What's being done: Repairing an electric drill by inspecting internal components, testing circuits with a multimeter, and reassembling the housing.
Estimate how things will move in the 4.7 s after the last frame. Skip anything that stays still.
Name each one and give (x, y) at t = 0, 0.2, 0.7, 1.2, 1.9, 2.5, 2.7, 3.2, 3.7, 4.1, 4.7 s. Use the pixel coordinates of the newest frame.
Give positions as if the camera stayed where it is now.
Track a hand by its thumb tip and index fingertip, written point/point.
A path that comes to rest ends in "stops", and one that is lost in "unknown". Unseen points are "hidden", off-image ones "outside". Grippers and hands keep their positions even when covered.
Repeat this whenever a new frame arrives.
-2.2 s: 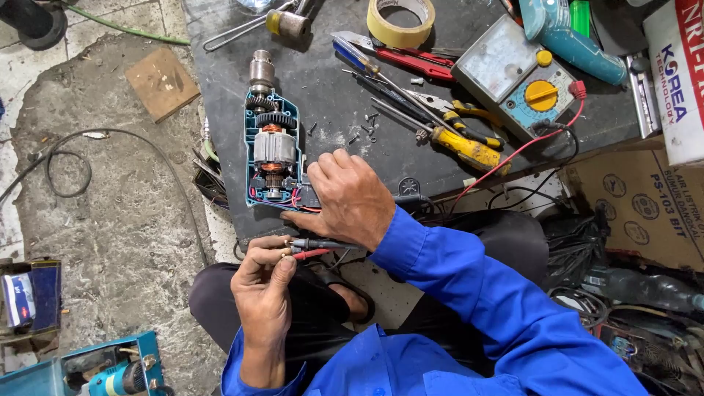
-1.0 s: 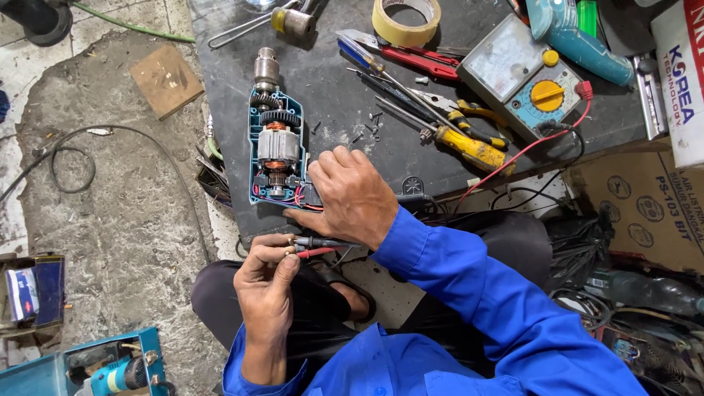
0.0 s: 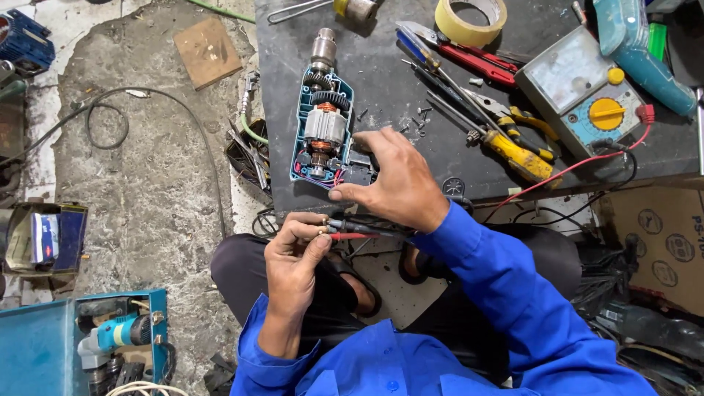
right hand: (327, 194)/(356, 136) (328, 200)/(353, 136) (328, 215)/(359, 149) (325, 201)/(370, 173) (325, 200)/(368, 174) (326, 202)/(355, 139) (327, 201)/(359, 151) (327, 201)/(356, 150) (325, 200)/(364, 160) (325, 197)/(368, 173) (323, 198)/(368, 173)

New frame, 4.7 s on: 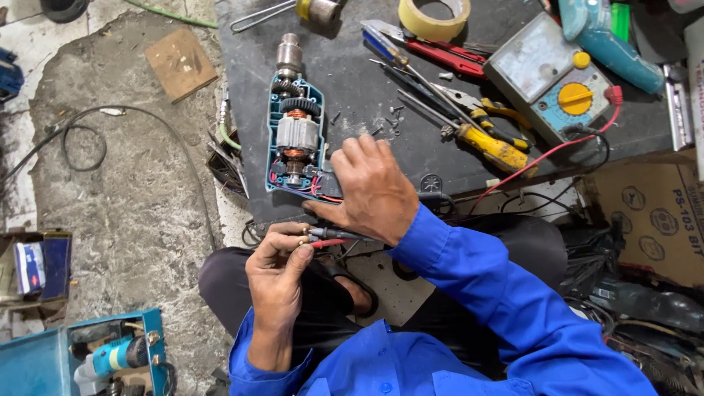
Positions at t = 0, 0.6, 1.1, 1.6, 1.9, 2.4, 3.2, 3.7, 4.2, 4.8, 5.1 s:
red multimeter probe: (329, 242) (330, 241) (330, 242) (330, 241) (330, 241) (330, 243) (325, 246) (328, 250) (331, 248) (336, 256) (334, 255)
left hand: (311, 245)/(305, 248) (310, 246)/(305, 244) (309, 246)/(306, 245) (310, 245)/(305, 245) (311, 245)/(305, 249) (312, 245)/(306, 249) (314, 247)/(310, 243) (321, 251)/(317, 242) (326, 254)/(326, 234) (316, 250)/(327, 241) (319, 249)/(329, 241)
right hand: (302, 205)/(344, 176) (307, 211)/(329, 143) (304, 210)/(329, 143) (308, 211)/(338, 160) (302, 209)/(344, 168) (304, 206)/(347, 179) (332, 250)/(324, 226) (335, 248)/(335, 235) (338, 247)/(342, 240) (348, 231)/(346, 219) (344, 239)/(338, 228)

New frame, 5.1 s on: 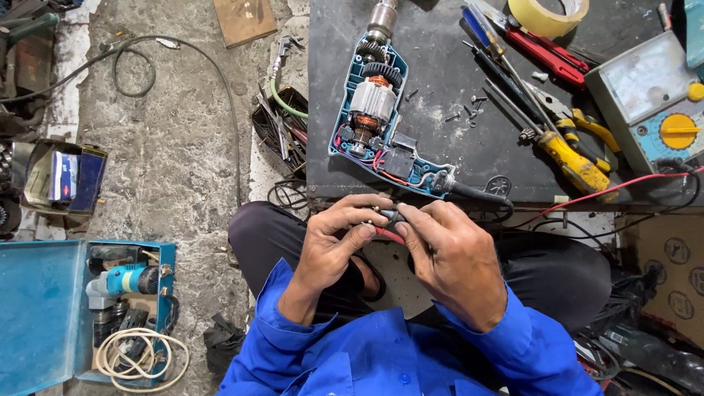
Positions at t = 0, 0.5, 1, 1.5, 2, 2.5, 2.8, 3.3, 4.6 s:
red multimeter probe: (388, 234) (387, 232) (377, 221) (375, 216) (376, 215) stops
black multimeter probe: (395, 217) (392, 214) (387, 210) (382, 206) (382, 206) (383, 206) (382, 206) (385, 206) (390, 209)
drill power plug: (385, 218) (382, 214) (366, 203) (361, 197) (361, 198) (361, 197) (361, 198) (364, 198) (368, 198)
left hand: (376, 225)/(386, 220) (377, 224)/(388, 221) (349, 210)/(360, 205) (347, 204)/(357, 200) (347, 205)/(355, 201) (347, 205)/(357, 201) (348, 206)/(357, 200) stops
right hand: (402, 221)/(397, 209) (400, 221)/(395, 206) (388, 185)/(420, 134) (364, 177)/(404, 140) (361, 172)/(403, 132) (362, 172)/(396, 123) (360, 171)/(401, 132) (358, 174)/(405, 141) (360, 165)/(410, 160)

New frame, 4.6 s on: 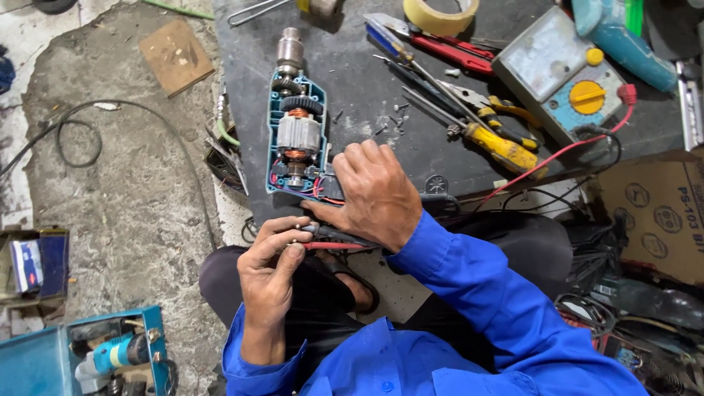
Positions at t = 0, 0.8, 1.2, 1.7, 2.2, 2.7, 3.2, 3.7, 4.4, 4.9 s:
right hand: (299, 200)/(347, 183) (319, 212)/(331, 142) (317, 210)/(329, 140) (314, 210)/(327, 137) (313, 212)/(327, 139) (315, 211)/(326, 138) (314, 212)/(326, 139) (311, 207)/(341, 163) (310, 206)/(345, 175) (305, 204)/(333, 151)

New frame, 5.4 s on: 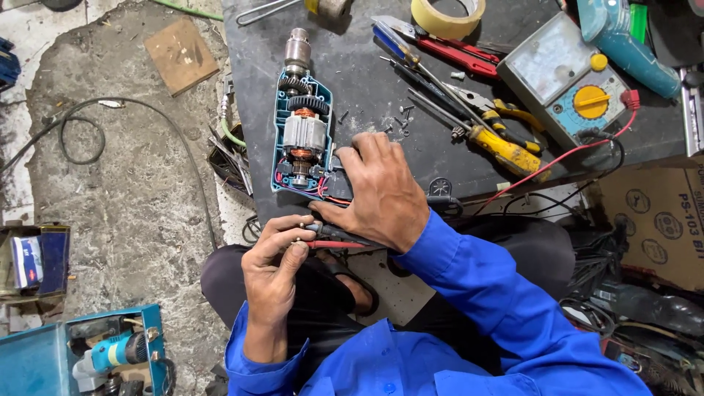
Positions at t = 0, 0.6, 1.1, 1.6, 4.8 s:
left hand: (304, 242)/(312, 233) (306, 242)/(313, 234) (305, 242)/(312, 234) (306, 241)/(312, 233) (275, 182)/(281, 155)
right hand: (314, 206)/(341, 158) (314, 209)/(345, 163) (311, 204)/(351, 181) (314, 263)/(329, 212) unknown

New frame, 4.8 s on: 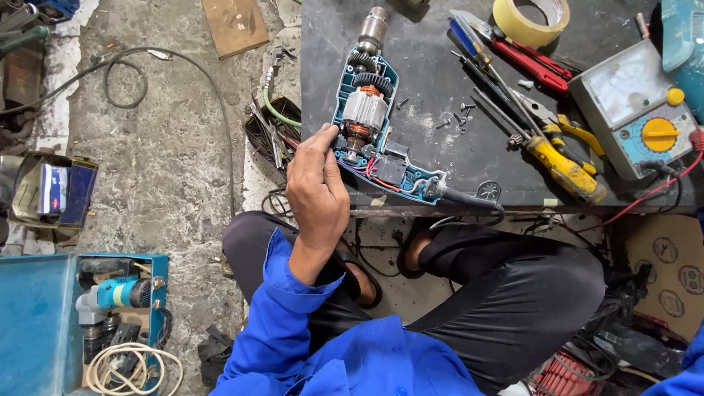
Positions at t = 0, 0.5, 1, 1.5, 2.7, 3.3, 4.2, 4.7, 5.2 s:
teal drill housing cover: (684, 49) (620, 71) (570, 89) (355, 110) (370, 124) (378, 129) (373, 134) (341, 156) (331, 167)
opened electric drill body: (364, 112) (364, 111) (364, 111) (351, 161) (361, 133) (369, 136) (367, 140) (349, 150) (356, 151)
left hand: (326, 152)/(336, 127) (328, 153)/(342, 127) (329, 152)/(332, 126) (319, 154)/(311, 121) (352, 125)/(328, 86) (408, 124)/(350, 45) (373, 94)/(349, 45) unknown

